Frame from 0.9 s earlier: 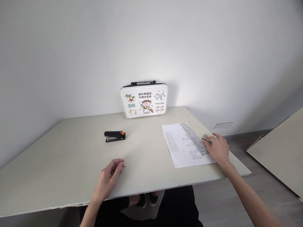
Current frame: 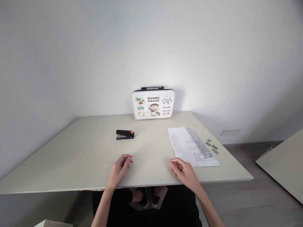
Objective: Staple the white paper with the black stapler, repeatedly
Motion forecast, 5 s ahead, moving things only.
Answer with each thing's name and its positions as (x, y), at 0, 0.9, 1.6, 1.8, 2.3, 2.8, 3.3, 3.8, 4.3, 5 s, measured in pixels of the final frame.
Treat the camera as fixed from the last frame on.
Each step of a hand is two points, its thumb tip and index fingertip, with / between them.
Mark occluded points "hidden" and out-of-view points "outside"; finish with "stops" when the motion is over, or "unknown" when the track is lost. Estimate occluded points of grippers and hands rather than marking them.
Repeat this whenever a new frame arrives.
white printed paper: (191, 146) (191, 146) (191, 146) (191, 146) (191, 146) (191, 146) (182, 151) (141, 170) (122, 167) (121, 168)
left hand: (131, 158)/(132, 159) (129, 159)/(132, 159) (129, 159)/(131, 159) (130, 159)/(132, 159) (130, 159)/(132, 160) (130, 160)/(132, 160) (130, 160)/(132, 160) (135, 164)/(137, 157) (117, 165)/(120, 157) (114, 164)/(117, 157)
right hand: (171, 164)/(170, 167) (170, 164)/(170, 169) (170, 164)/(170, 169) (170, 164)/(170, 169) (170, 164)/(170, 169) (186, 157)/(184, 153) (180, 168)/(180, 155) (152, 181)/(149, 167) (188, 155)/(186, 154) (188, 156)/(186, 157)

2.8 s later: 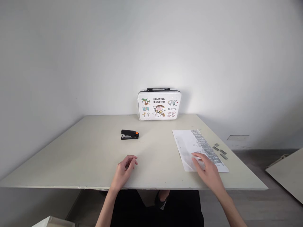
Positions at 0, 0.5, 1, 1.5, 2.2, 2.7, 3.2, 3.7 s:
white printed paper: (198, 149) (189, 153) (147, 171) (127, 167) (126, 167) stops
black stapler with orange button: (130, 134) (130, 134) (130, 134) (130, 134) (130, 134) (130, 134) (130, 134) (139, 132)
left hand: (136, 159)/(137, 160) (136, 159)/(137, 160) (141, 164)/(142, 158) (122, 164)/(125, 156) (119, 163)/(122, 156) (114, 154)/(116, 150) (129, 134)/(129, 130) (139, 133)/(139, 131)
right hand: (193, 160)/(191, 156) (187, 171)/(187, 158) (158, 183)/(155, 168) (195, 158)/(192, 157) (196, 160)/(193, 160) stops

